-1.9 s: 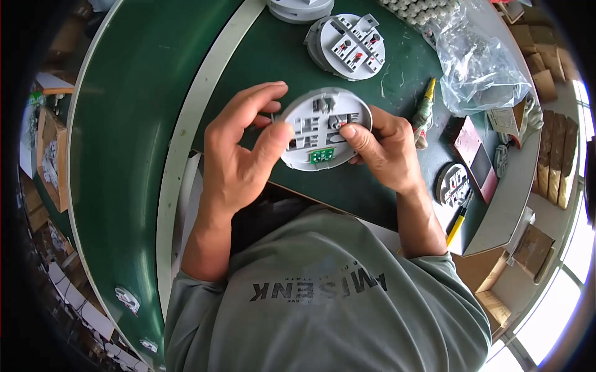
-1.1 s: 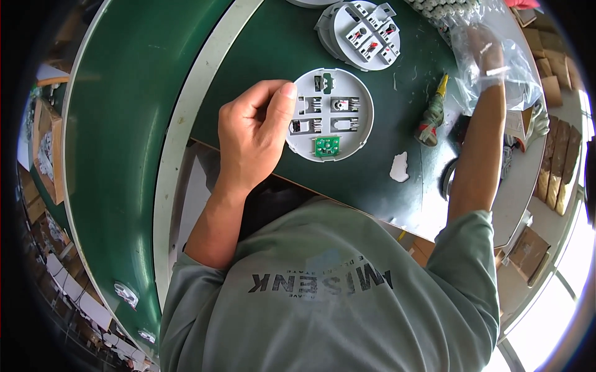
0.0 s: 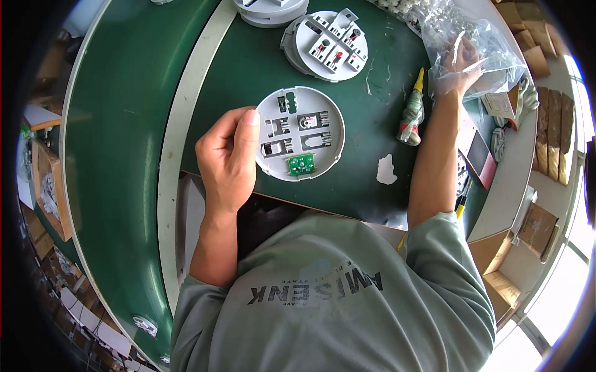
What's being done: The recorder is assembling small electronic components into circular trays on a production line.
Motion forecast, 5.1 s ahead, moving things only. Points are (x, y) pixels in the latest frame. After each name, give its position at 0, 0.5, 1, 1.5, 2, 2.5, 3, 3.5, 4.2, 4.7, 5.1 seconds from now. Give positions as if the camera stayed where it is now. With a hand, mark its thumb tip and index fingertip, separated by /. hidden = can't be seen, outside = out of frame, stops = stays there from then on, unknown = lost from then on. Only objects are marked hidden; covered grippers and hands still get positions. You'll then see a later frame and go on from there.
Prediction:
round grey plastic tray: (298, 135) (298, 135) (292, 129) (90, 120) (88, 181) stops
round grey plastic tray: hidden (156, 5) (156, 5) (156, 5) (158, 19) (247, 115) (266, 119) (264, 122) (271, 115) (264, 113) (264, 113)
right hand: (455, 38)/(455, 39) (454, 38)/(452, 38) (457, 40)/(455, 37) (447, 45)/(454, 42) (453, 40)/(453, 39) (468, 43)/(465, 39) (296, 135)/(286, 127) (289, 146)/(277, 130) outside unknown

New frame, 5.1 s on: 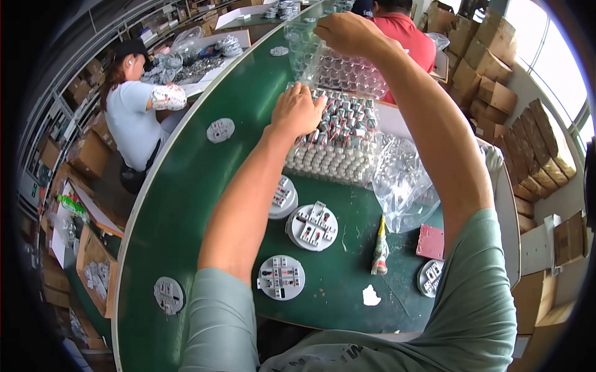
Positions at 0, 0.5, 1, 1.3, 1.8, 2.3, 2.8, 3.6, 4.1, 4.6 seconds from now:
clear plastic blister sheet: (343, 63) (348, 69) (351, 79) (351, 79) hidden hidden hidden hidden hidden hidden
small component with red and black wires: hidden hidden hidden hidden (383, 106) (412, 87) (341, 271) (289, 282) (284, 282) (283, 275)
left hand: (324, 98)/(304, 86) (331, 108)/(305, 92) (336, 106)/(308, 90) (337, 101)/(309, 86) (235, 129)/(223, 107) (293, 293)/(264, 253) (293, 299)/(262, 259) (295, 295)/(265, 258) (297, 294)/(266, 259) (299, 296)/(269, 261)
right hand: (313, 30)/(320, 32) (347, 34)/(350, 37) (353, 36)/(352, 37) (381, 100)/(376, 97) (385, 114)/(375, 104) (408, 91)/(403, 81) (343, 277)/(338, 265) (292, 286)/(283, 277) (290, 292)/(280, 285) (375, 242)/(396, 215)

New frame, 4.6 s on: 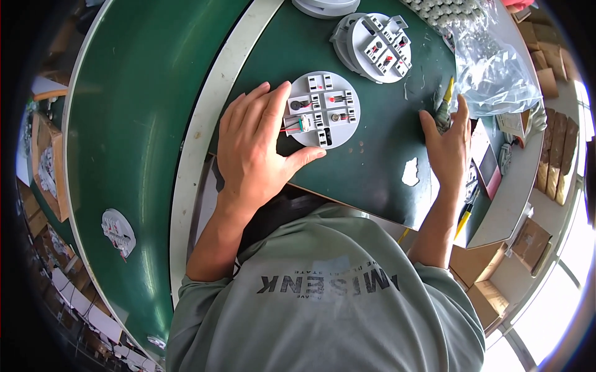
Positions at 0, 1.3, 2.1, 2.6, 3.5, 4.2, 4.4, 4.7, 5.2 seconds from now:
round grey plastic tray: (321, 110) (310, 102) (313, 97) (316, 92) (326, 94) stops
taped tool with yellow tip: (444, 108) (360, 112) (444, 99) stops
left hand: (316, 150)/(287, 84) (309, 137)/(285, 82) (307, 132)/(290, 79) (310, 131)/(292, 77) (293, 69)/(296, 89) (289, 73)/(289, 88) stops
right hand: (429, 109)/(463, 94) (328, 110)/(347, 96) (346, 109)/(345, 91) (328, 103)/(328, 96) (357, 80)/(344, 77) (365, 78)/(344, 73) stops

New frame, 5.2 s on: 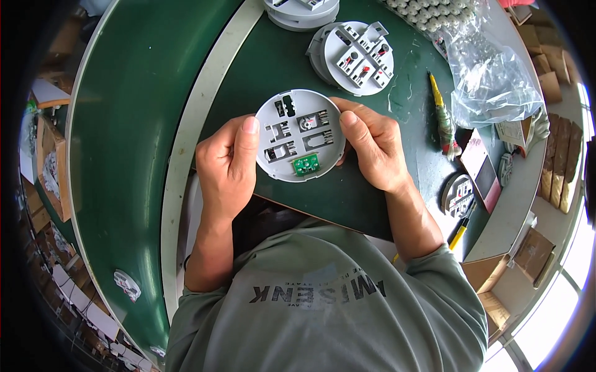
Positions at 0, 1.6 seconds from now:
round grey plastic tray: (299, 135) (283, 116)
left hand: (253, 120)/(259, 129) (200, 128)/(214, 120)

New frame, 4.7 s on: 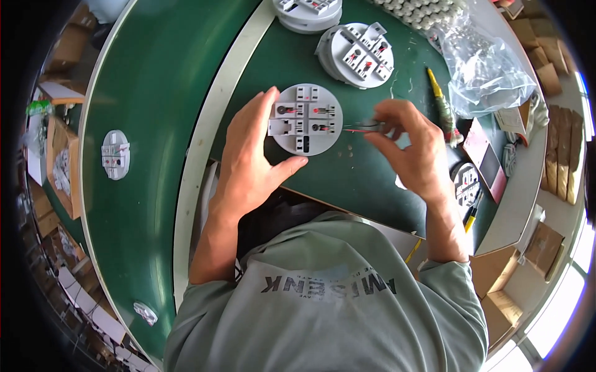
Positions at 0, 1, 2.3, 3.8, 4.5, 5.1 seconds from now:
round grey plastic tray: (306, 119) (305, 105) (304, 94) (330, 96) (313, 98) (314, 97)
taped tool with yellow tip: (443, 110) (443, 110) (323, 126) (427, 119) (427, 119) (425, 111)
small component with red and black wires: (382, 127) (291, 128) hidden hidden (302, 109) (302, 109)
left hand: (300, 158)/(274, 90) (305, 150)/(284, 90) (306, 140)/(285, 89) (312, 137)/(301, 94) stops
right hand: (369, 136)/(372, 114) (307, 142)/(295, 132) (286, 125)/(297, 107) (472, 44)/(468, 40) (331, 116)/(330, 103) (430, 130)/(440, 112)

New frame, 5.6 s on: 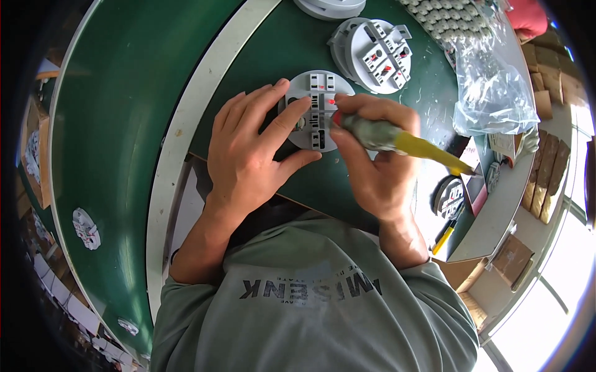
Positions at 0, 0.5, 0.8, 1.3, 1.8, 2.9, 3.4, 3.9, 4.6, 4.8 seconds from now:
round grey plastic tray: (318, 111) (322, 109) (316, 110) (313, 107) (326, 98) (322, 110) (322, 110) (317, 131) (320, 123) (316, 121)
taped tool with yellow tip: (391, 139) (446, 145) (435, 135) stops
left hand: (305, 151)/(304, 101) (305, 149)/(307, 100) (301, 149)/(302, 103) (300, 149)/(299, 95) (310, 137)/(305, 71) (305, 150)/(301, 85) (305, 147)/(298, 83) (298, 105)/(285, 84) (291, 91)/(289, 99) (284, 88)/(282, 97)
right hand: (331, 138)/(366, 106) (411, 142)/(427, 127) (357, 139)/(362, 119) (330, 123)/(333, 112) (338, 113)/(340, 100) (327, 124)/(333, 116) (363, 142)/(368, 105) (354, 122)/(358, 104) (524, 158)/(521, 147) (492, 106)/(491, 96)

